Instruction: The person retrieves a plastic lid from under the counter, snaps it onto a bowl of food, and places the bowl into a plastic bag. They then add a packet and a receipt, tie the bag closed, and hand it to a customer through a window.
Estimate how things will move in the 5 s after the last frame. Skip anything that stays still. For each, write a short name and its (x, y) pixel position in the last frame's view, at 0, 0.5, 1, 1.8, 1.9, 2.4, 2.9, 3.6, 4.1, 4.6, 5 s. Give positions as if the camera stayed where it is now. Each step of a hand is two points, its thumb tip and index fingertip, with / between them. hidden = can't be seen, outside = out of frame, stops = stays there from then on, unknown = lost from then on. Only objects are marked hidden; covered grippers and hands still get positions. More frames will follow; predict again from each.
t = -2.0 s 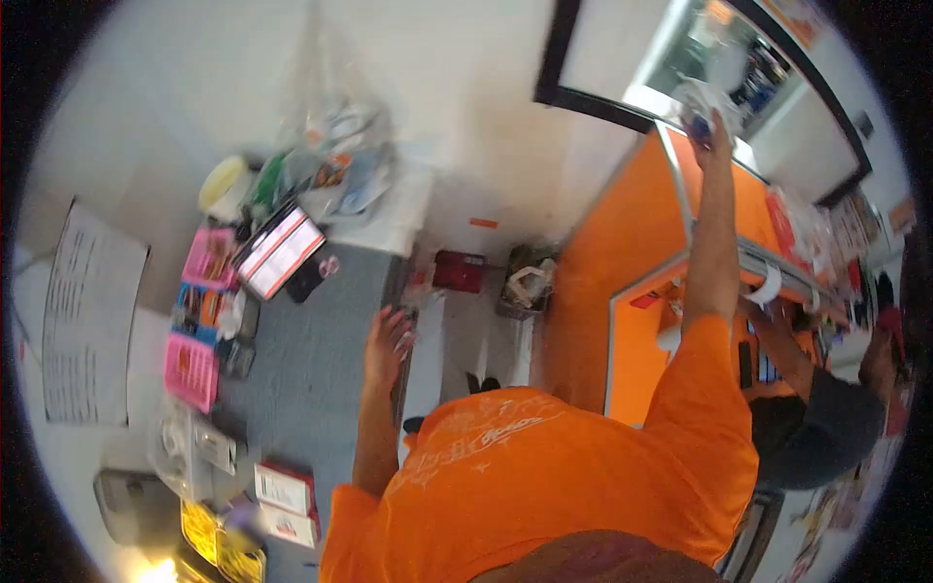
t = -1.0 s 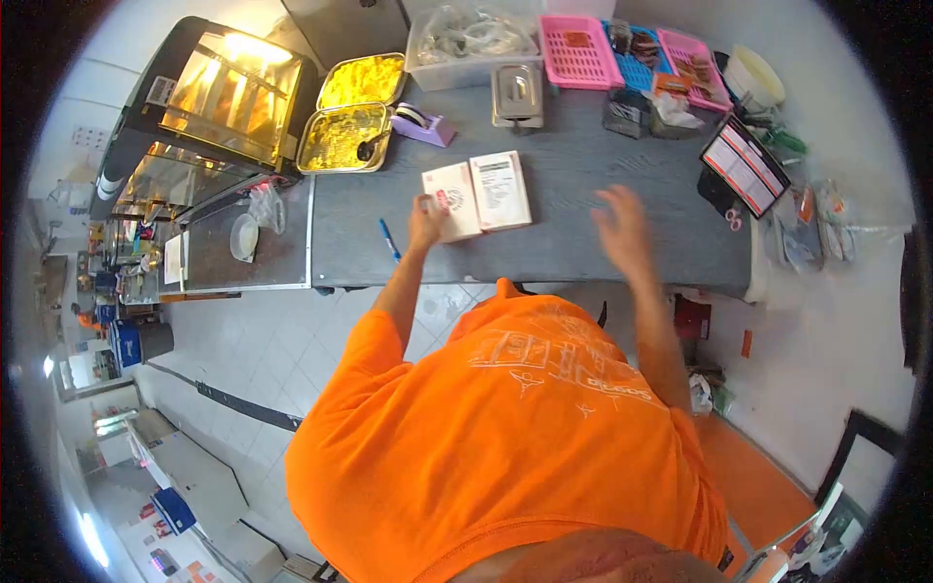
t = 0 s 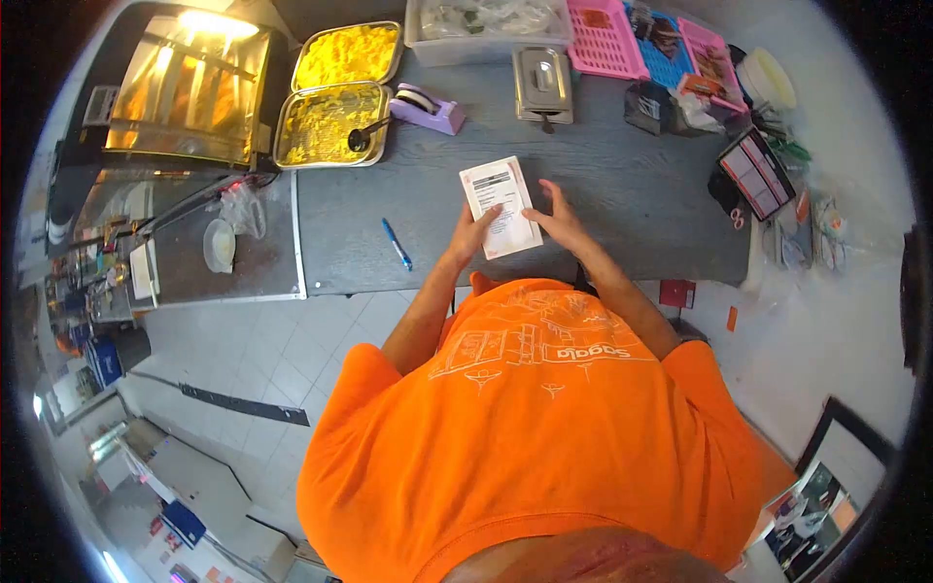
white and red food box with receipt: (500, 206) (620, 218) (656, 223) (642, 222) (641, 221) (640, 222) (637, 219) (639, 233) (639, 224) (639, 234) (637, 233)
small crumpled clear plastic packet: hidden hidden (699, 108) (711, 115) (723, 113) (732, 194) (690, 167) (694, 184) (726, 229) (689, 244) (665, 245)
left hand: (500, 209)/(491, 193) (633, 222)/(631, 205) (656, 213)/(651, 185) (659, 232)/(657, 213) (655, 234)/(654, 213) (652, 232)/(652, 208) (650, 235)/(642, 208) (635, 245)/(633, 217) (656, 255)/(656, 233) (658, 239)/(653, 231) (658, 239)/(651, 231)
right hand: (526, 212)/(532, 193) (689, 219)/(689, 217) (710, 120)/(711, 118) (722, 108)/(721, 104) (738, 111)/(737, 106) (749, 165)/(748, 165) (693, 172)/(702, 159) (699, 195)/(706, 186) (727, 237)/(732, 236) (668, 260)/(673, 250) (651, 253)/(660, 243)

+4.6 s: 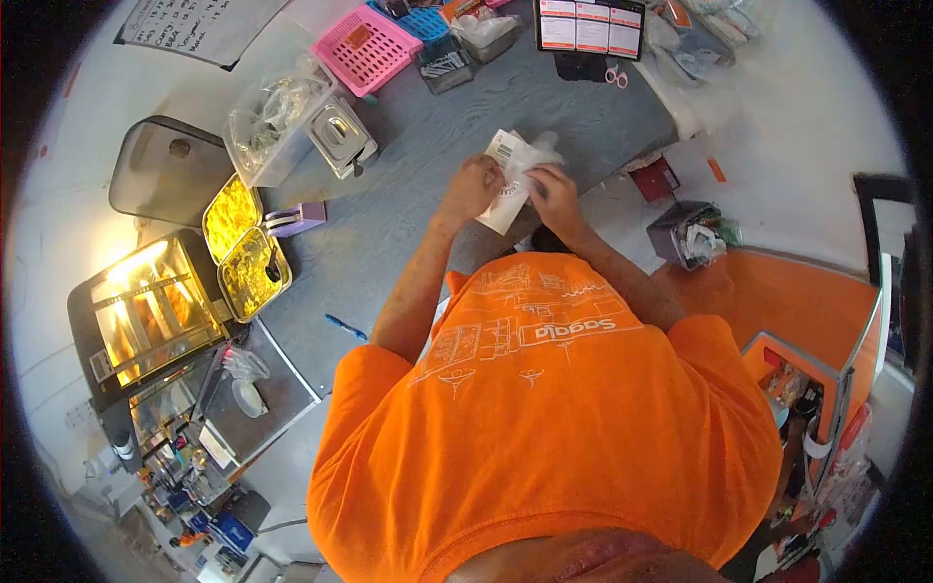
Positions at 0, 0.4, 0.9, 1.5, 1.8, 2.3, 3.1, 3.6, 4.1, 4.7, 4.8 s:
white and red food box with receipt: (506, 181) (505, 179) (501, 178) (484, 177) (501, 160) (539, 131) stops
small crumpled clear plastic packet: (541, 154) (519, 175) hidden hidden hidden hidden hidden hidden hidden hidden hidden
empty clear plastic bag: hidden hidden hidden hidden (724, 103) (712, 98) (778, 124) (671, 156) (623, 215) (717, 291) (725, 307)
left hand: (503, 178)/(497, 173) (501, 179)/(496, 175) (501, 187)/(502, 177) (505, 174)/(495, 146) (547, 144)/(516, 138) (629, 106)/(602, 86) (698, 75)/(704, 80) (593, 168)/(589, 155) (578, 205)/(583, 215) (710, 266)/(698, 271) (716, 281)/(703, 287)
right hand: (532, 186)/(529, 173) (513, 193)/(512, 178) (508, 178)/(540, 138) (532, 152)/(516, 154) (714, 104)/(714, 102) (746, 83)/(742, 83) (859, 172)/(854, 168) (731, 148)/(723, 138) outside (742, 300)/(734, 300) (754, 319)/(744, 319)

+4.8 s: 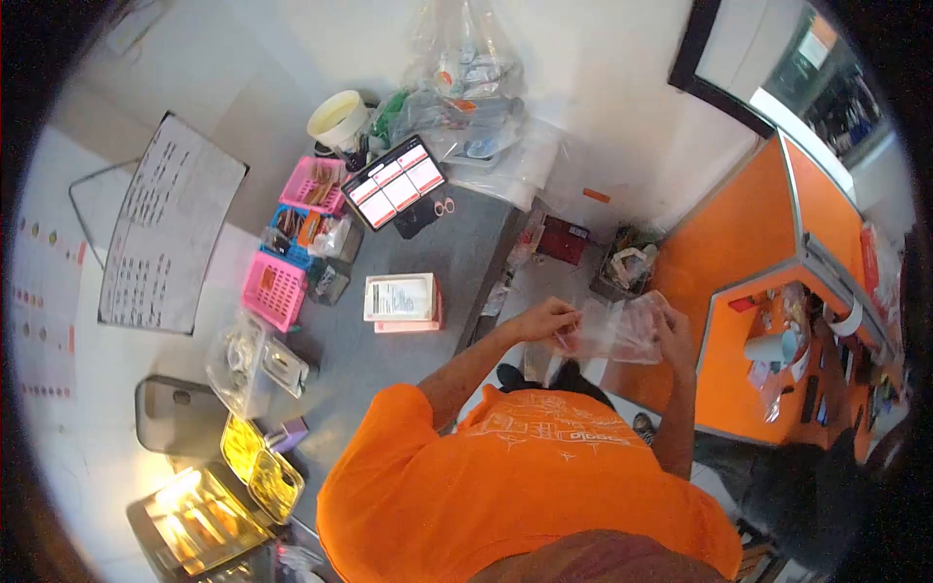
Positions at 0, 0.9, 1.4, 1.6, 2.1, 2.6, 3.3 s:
empty clear plastic bag: (612, 328) (483, 335) (466, 336) (473, 330) (485, 329) (486, 330) (476, 295)
left hand: (579, 318)/(579, 329) (489, 355)/(492, 357) (485, 341)/(488, 343) (492, 339)/(495, 339) (498, 345)/(494, 348) (502, 345)/(501, 345) (494, 298)/(491, 297)
right hand: (651, 311)/(646, 319) (416, 214)/(410, 196) (408, 187)/(394, 177) (414, 188)/(398, 178) (418, 195)/(404, 185) (421, 192)/(409, 181) (477, 265)/(489, 260)

